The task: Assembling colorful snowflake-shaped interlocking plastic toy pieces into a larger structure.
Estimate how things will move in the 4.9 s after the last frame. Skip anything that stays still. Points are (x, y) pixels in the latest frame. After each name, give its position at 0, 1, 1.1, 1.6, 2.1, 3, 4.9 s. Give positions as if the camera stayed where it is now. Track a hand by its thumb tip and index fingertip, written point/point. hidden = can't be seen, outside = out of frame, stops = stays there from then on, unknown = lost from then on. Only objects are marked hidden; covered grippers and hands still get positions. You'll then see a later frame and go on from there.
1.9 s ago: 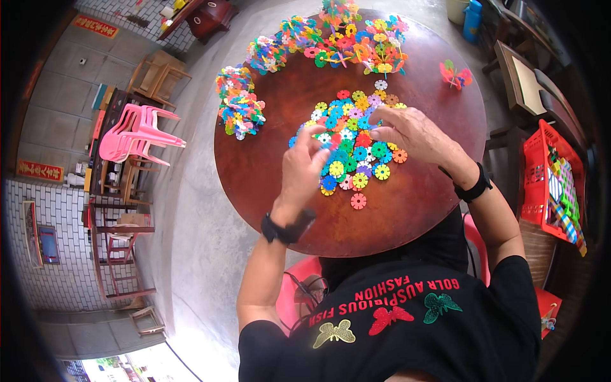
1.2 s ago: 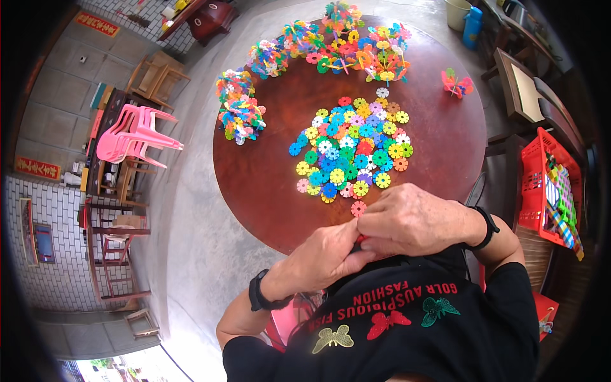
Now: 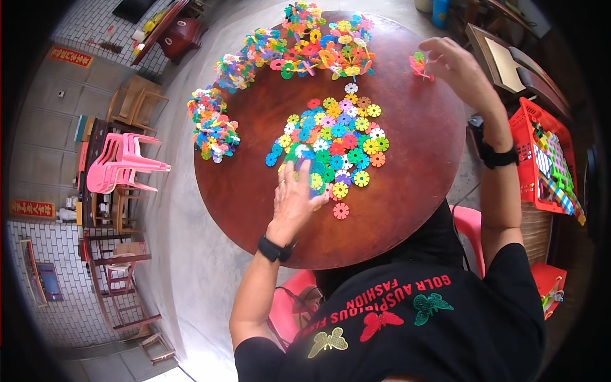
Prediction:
multicolored snowflake disc structure: (348, 59) (348, 59) (348, 59) (348, 59) (342, 75) (318, 243) (356, 238)
left hand: (325, 194)/(305, 157) (334, 170)/(320, 134) (330, 164)/(316, 129) (342, 81)/(333, 59) (338, 86)/(333, 83) (271, 215)/(319, 189) (357, 218)/(313, 142)
right hand: (429, 61)/(423, 45) (432, 74)/(424, 47) (436, 75)/(427, 48) (447, 75)/(439, 56) (423, 85)/(417, 66) (347, 212)/(340, 197) (340, 195)/(345, 176)

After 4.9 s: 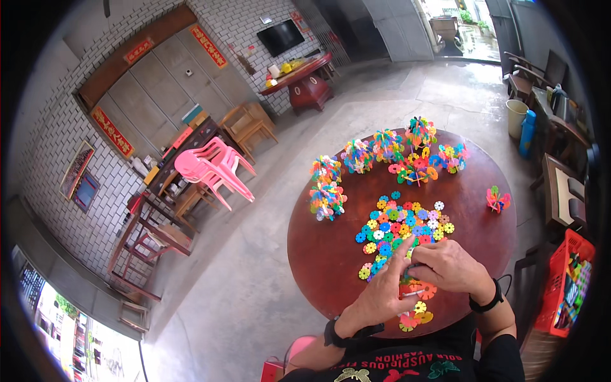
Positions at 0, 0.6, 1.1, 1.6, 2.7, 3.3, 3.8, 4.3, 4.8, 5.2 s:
multicolored snowflake disc structure: (415, 298) (404, 314) (403, 276) (407, 285) (406, 308) (399, 310) (421, 269) (414, 280) (409, 295) (397, 327)
white snowflake disc: hidden hidden hidden hidden hidden hidden hidden (403, 260) (441, 258) (479, 253)
left hand: (415, 294)/(410, 233) (397, 312)/(418, 247) (395, 268)/(387, 260) (406, 279)/(398, 266) (409, 296)/(409, 288) (403, 296)/(404, 299) (421, 252)/(413, 237) (419, 265)/(422, 256) (413, 282)/(408, 275) (407, 314)/(400, 310)
right hand: (412, 274)/(419, 263) (412, 263)/(413, 267) (418, 233)/(419, 221) (402, 276)/(409, 263) (401, 285)/(406, 281) (495, 204)/(490, 222) (411, 240)/(418, 241) (406, 259)/(414, 254) (406, 271)/(414, 267) (478, 238)/(471, 229)

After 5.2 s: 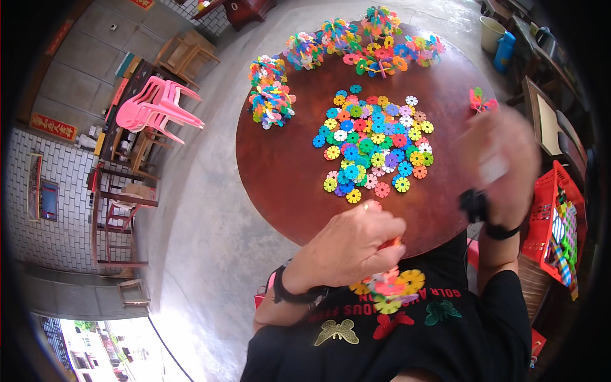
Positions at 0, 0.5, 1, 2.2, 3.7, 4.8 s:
multicolored snowflake disc structure: (390, 282) (364, 172) (376, 163) (398, 205) (349, 125) (373, 167)
left hand: (396, 242)/(385, 235) (347, 137)/(348, 149) (361, 129)/(366, 134) (393, 184)/(390, 178) (348, 141)/(347, 133) (364, 165)/(375, 177)
right hand: (490, 148)/(479, 133) (416, 117)/(423, 117) (392, 133)/(397, 125) (382, 171)/(385, 173) (379, 137)/(373, 104) (381, 190)/(387, 177)

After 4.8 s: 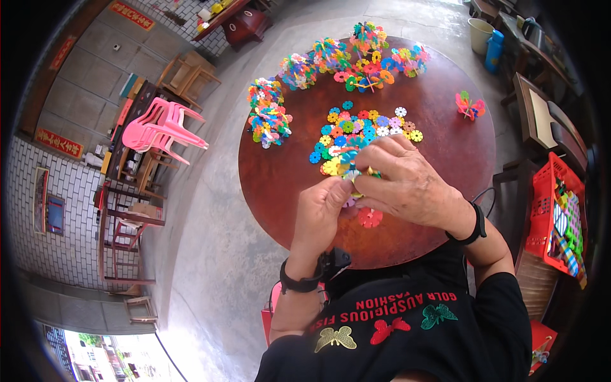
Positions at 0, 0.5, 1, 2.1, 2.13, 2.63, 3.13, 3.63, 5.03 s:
multicolored snowflake disc structure: (355, 177) (471, 143) (402, 174) (430, 186) (430, 178) (404, 169) (380, 187) (352, 212) (402, 233)
yellow snowflake disc: hidden hidden (403, 141) (172, 197) (167, 199) hidden hidden hidden hidden
left hand: (345, 175)/(360, 186) (213, 192)/(235, 217) (356, 160)/(349, 143) (185, 194)/(198, 189) (158, 201)/(171, 194) (344, 165)/(340, 154) (345, 161)/(346, 159) (341, 177)/(324, 159) (373, 209)/(370, 183)
right hand: (365, 197)/(368, 184) (480, 147)/(487, 139) (399, 142)/(400, 141) (405, 135)/(408, 148) (417, 117)/(420, 136) (394, 124)/(396, 132) (363, 139)/(362, 152) (345, 169)/(352, 183) (370, 210)/(372, 203)

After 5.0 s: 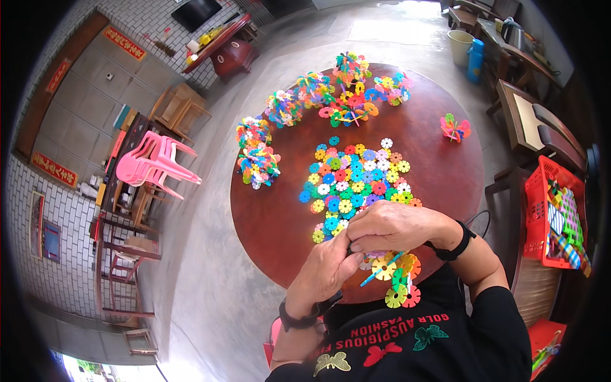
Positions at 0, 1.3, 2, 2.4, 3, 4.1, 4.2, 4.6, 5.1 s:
multicolored snowflake disc structure: (391, 270) (380, 208) (371, 233) (370, 243) (379, 240) (381, 241) (382, 242) (373, 212) (372, 206)
left hand: (362, 250)/(358, 224) (340, 185)/(330, 182) (353, 203)/(350, 195) (359, 214)/(351, 211) (357, 224)/(357, 209) (356, 210)/(361, 199) (359, 213)/(366, 206) (330, 193)/(337, 193) (337, 180)/(332, 188)
right hand: (359, 252)/(361, 245) (366, 168)/(376, 180) (360, 217)/(354, 199) (357, 232)/(358, 210) (371, 218)/(365, 205) (368, 221)/(357, 202) (368, 222)/(359, 205) (376, 184)/(365, 159) (372, 180)/(365, 157)

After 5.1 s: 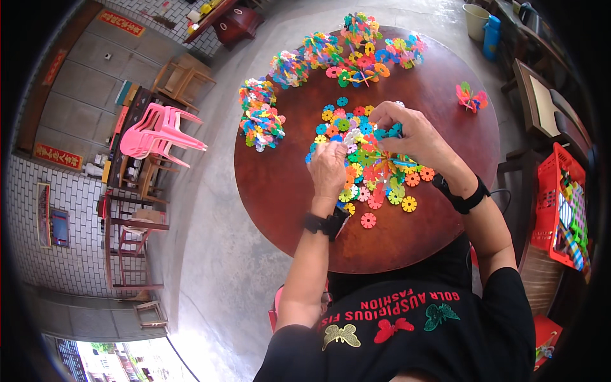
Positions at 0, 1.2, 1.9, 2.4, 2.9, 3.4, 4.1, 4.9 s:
multicolored snowflake disc structure: (382, 170) (382, 228) (410, 226) (406, 221) (408, 211) (381, 174) (368, 184) (369, 227)
yellow-green snowflake disc: hidden (358, 199) (384, 212) (373, 200) (347, 170) hidden hidden hidden
left hand: (346, 142)/(340, 150) (357, 197)/(358, 188) (373, 222)/(372, 210) (380, 203)/(373, 200) (349, 167)/(347, 166) (355, 153)/(354, 148) (391, 191)/(361, 167) (359, 210)/(362, 192)
right hand: (383, 141)/(376, 117) (365, 210)/(372, 190) (389, 219)/(398, 204) (382, 209)/(380, 206) (384, 197)/(387, 192) (372, 143)/(379, 140) (358, 163)/(371, 158) (352, 197)/(361, 196)

